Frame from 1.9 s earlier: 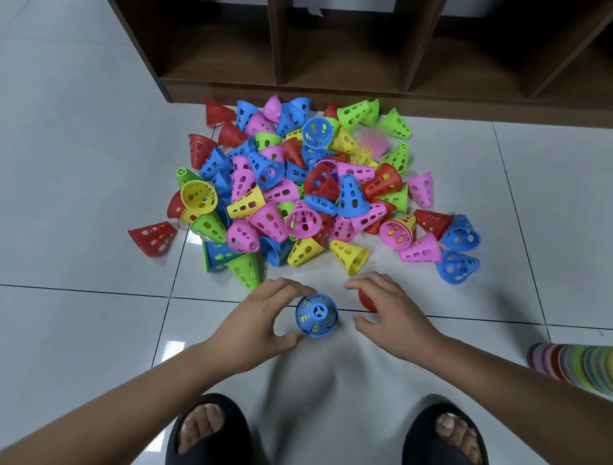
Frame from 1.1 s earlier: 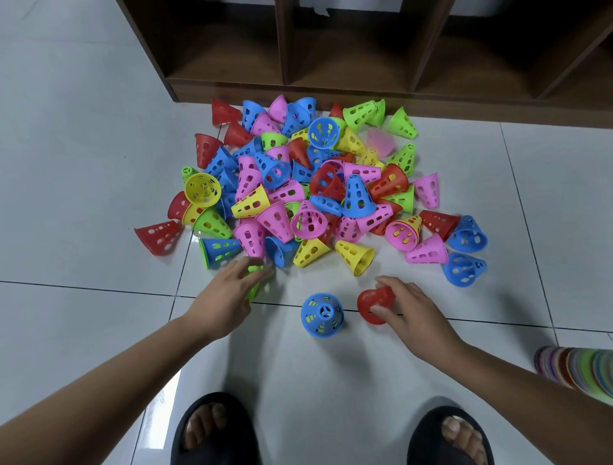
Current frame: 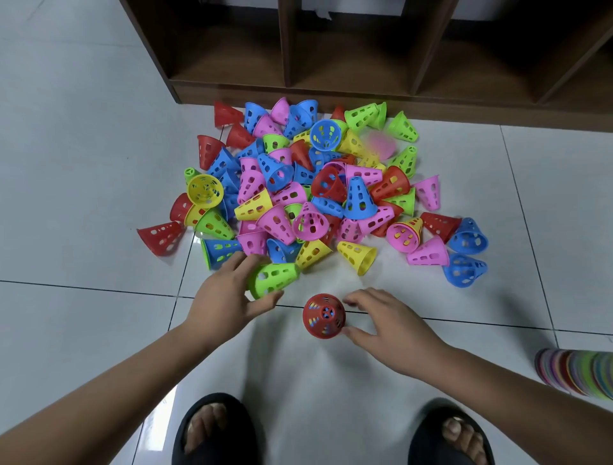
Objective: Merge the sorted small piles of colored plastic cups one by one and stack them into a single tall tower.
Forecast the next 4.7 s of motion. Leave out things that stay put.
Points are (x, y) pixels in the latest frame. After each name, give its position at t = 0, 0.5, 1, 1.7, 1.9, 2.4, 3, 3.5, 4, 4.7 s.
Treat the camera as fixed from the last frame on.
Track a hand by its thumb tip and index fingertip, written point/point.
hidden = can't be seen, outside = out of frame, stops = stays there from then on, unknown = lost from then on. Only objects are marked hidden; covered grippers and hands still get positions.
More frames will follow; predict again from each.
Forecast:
green perforated cup: (274, 279) (331, 309) (327, 316) (325, 318) hidden hidden hidden hidden hidden hidden
yellow perforated cup: (357, 257) (357, 257) (361, 277) (340, 272) (325, 307) (328, 319) (328, 319) hidden hidden hidden
blue perforated cup: (220, 252) (220, 252) (220, 252) (225, 256) (226, 272) (248, 261) (325, 281) (331, 313) hidden hidden
green perforated cup: hidden hidden hidden hidden hidden hidden (236, 273) (236, 273) (236, 273) (258, 300)
pink perforated cup: (430, 253) (430, 253) (430, 253) (430, 253) (430, 253) (415, 256) (416, 276) (381, 275) (328, 314) (332, 322)
left hand: (281, 294)/(269, 264) (338, 322)/(329, 287) (331, 337)/(324, 291) (217, 278)/(214, 247) (216, 292)/(215, 261) (255, 273)/(247, 250) (325, 294)/(316, 263) (333, 329)/(331, 294) (272, 307)/(266, 274) (255, 316)/(256, 290)
right hand: (343, 329)/(343, 302) (367, 300)/(363, 284) (360, 287)/(372, 268) (330, 284)/(340, 264) (318, 317)/(328, 291) (408, 269)/(410, 244) (433, 298)/(435, 269) (368, 293)/(377, 274) (336, 335)/(333, 297) (455, 281)/(470, 260)

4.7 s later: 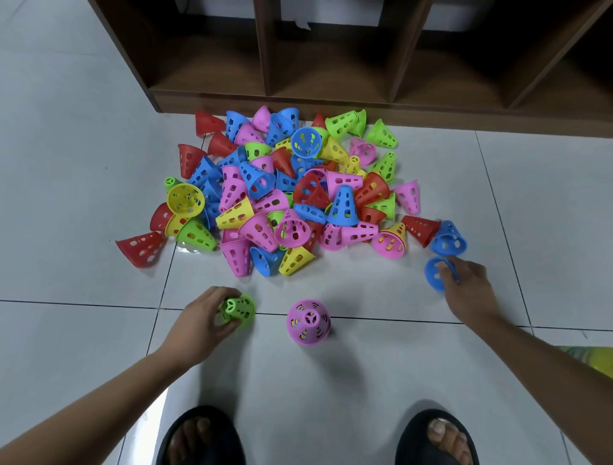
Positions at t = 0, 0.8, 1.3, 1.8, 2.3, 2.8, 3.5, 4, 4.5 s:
green perforated cup: (238, 310) (315, 306) (304, 326) hidden hidden hidden hidden hidden hidden
blue perforated cup: (440, 273) (385, 290) (324, 292) (305, 322) (305, 322) (305, 322) (305, 322) (305, 322) hidden
pink perforated cup: (236, 256) (236, 256) (236, 256) (236, 256) (236, 257) (230, 306) (228, 311) (260, 313) (277, 314)
pink perforated cup: (359, 233) (359, 233) (359, 233) (359, 233) (359, 233) (357, 302) (351, 317) (326, 329) (314, 318)
left hand: (239, 325)/(239, 299) (314, 317)/(306, 283) (317, 336)/(316, 298) (265, 321)/(267, 286) (240, 278)/(238, 244) (246, 321)/(239, 290) (238, 326)/(228, 291) (265, 335)/(273, 282) (289, 333)/(288, 295)
right hand: (436, 282)/(450, 262) (375, 289)/(387, 263) (313, 300)/(323, 253) (334, 329)/(322, 295) (367, 279)/(354, 248) (369, 323)/(359, 287) (364, 339)/(344, 285) (351, 344)/(314, 271) (321, 338)/(319, 294)

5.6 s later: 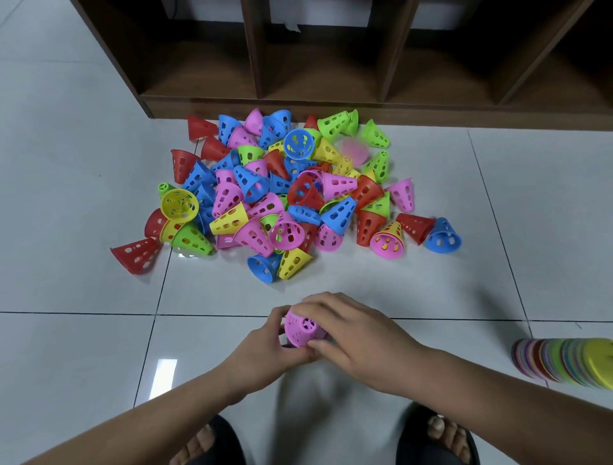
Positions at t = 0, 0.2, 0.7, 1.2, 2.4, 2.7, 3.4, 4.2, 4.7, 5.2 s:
stack of nested colored cups: (304, 327) (332, 325) (406, 311) (414, 308) (544, 308) stops
pink perforated cup: (304, 327) (333, 325) (422, 308) (421, 302) (582, 304) stops
blue perforated cup: (442, 237) (442, 237) (442, 237) (442, 237) (442, 237) (442, 237) (425, 280) (391, 295) (378, 287) (343, 296)
yellow perforated cup: (294, 263) (294, 263) (294, 263) (294, 263) (294, 263) (294, 263) (316, 260) (316, 283) (331, 285) (325, 304)
left hand: (321, 347)/(305, 309) (345, 351)/(330, 305) (379, 342)/(378, 311) (350, 341)/(355, 334) (333, 314)/(336, 304) (309, 290)/(310, 265) (309, 295)/(318, 255) (300, 302)/(308, 273) (335, 298)/(331, 272) (342, 314)/(333, 291)
right hand: (312, 340)/(293, 307) (338, 342)/(325, 305) (427, 321)/(412, 292) (442, 309)/(423, 291) (511, 293)/(521, 277) (450, 265)/(451, 244) (418, 297)/(429, 265) (385, 307)/(389, 292) (378, 288)/(390, 277) (348, 296)/(357, 277)

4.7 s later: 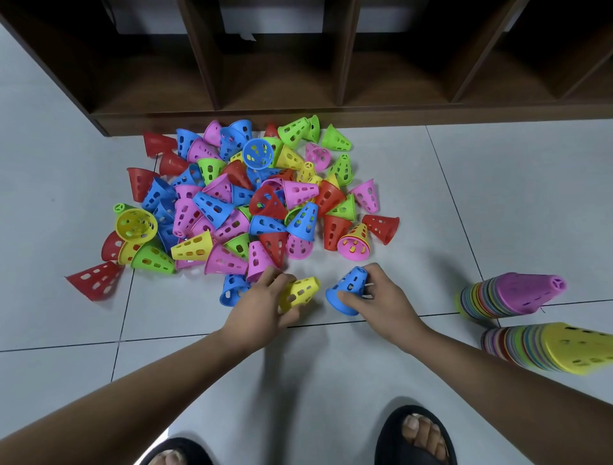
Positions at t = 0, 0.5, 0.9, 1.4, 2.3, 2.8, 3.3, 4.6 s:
blue perforated cup: (347, 291) (312, 304) (307, 313) (307, 313) (307, 313) (307, 313) (307, 313) hidden
yellow perforated cup: (299, 293) (295, 313) hidden hidden hidden hidden hidden hidden
red perforated cup: (96, 281) (96, 281) (96, 281) (96, 281) (114, 265) (113, 274) (128, 286) (288, 299)
red perforated cup: (382, 228) (382, 228) (382, 228) (382, 228) (372, 225) (367, 224) (374, 224) hidden
left hand: (302, 307)/(296, 281) (310, 323)/(301, 300) (270, 330)/(271, 299) (184, 319)/(185, 303) (103, 292)/(101, 261) (120, 268)/(96, 256) (142, 278)/(119, 280) (292, 302)/(289, 273)
right hand: (342, 293)/(354, 281) (312, 305)/(320, 284) (322, 302)/(324, 293) (350, 303)/(347, 296) (349, 252)/(345, 240) (373, 245)/(375, 217) (363, 234)/(379, 221) (310, 313)/(306, 289)

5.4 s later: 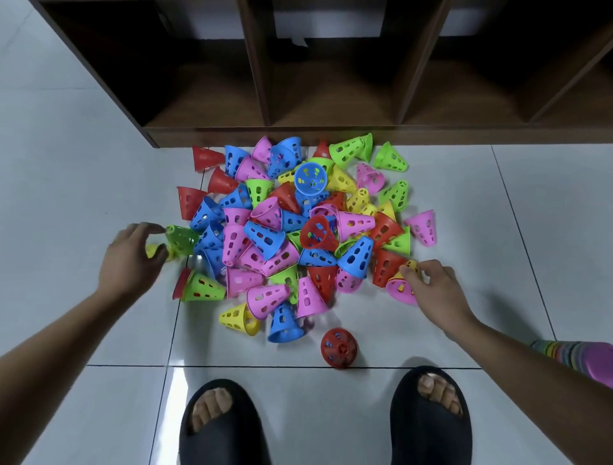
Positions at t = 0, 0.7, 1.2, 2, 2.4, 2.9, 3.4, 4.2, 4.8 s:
yellow perforated cup: (158, 251) (161, 265) (248, 295) (340, 348) (339, 349) (339, 349) hidden hidden hidden
nested yellow, red and pink cups: (403, 284) (405, 288) (356, 327) hidden hidden hidden hidden hidden hidden
red perforated cup: (387, 266) (387, 266) (387, 266) (387, 266) (383, 277) (369, 314) (339, 344) hidden hidden
yellow perforated cup: (240, 318) (240, 318) (240, 318) (240, 318) (240, 318) (244, 322) (257, 342) (331, 346) (335, 327)
left hand: (162, 253)/(163, 236) (177, 281)/(158, 264) (271, 309)/(251, 281) (342, 369)/(339, 326) (278, 325)/(273, 304) (254, 336)/(243, 307) (258, 362)/(252, 332) (326, 359)/(320, 330) (270, 354)/(272, 323)
right hand: (404, 269)/(415, 270) (400, 280)/(393, 285) (347, 347)/(356, 319) (386, 300)/(380, 278) (395, 291)/(388, 276) (389, 314)/(385, 307) (362, 353)/(361, 340) (356, 362)/(350, 332) (369, 331)/(362, 310)

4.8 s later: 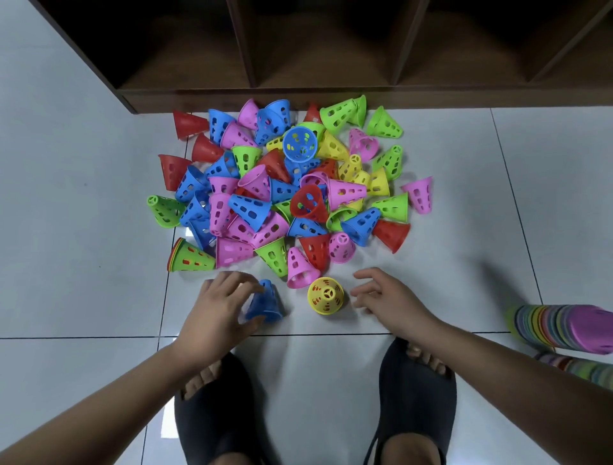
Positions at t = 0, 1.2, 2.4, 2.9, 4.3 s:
red perforated cup: (391, 235) (364, 271) (325, 295) (325, 295) hidden
pink perforated cup: hidden (222, 288) (269, 305) (269, 308) hidden
blue perforated cup: (360, 226) (360, 226) (370, 219) (376, 249) (326, 295)
blue perforated cup: (264, 303) (264, 303) hidden hidden (280, 313)
left hand: (261, 322)/(262, 292) (245, 297)/(228, 282) (284, 312)/(276, 290) (280, 324)/(276, 292) (285, 318)/(278, 293)
right hand: (360, 298)/(352, 279) (356, 276)/(361, 265) (371, 249)/(372, 217) (370, 249)/(382, 250) (360, 273)/(359, 253)

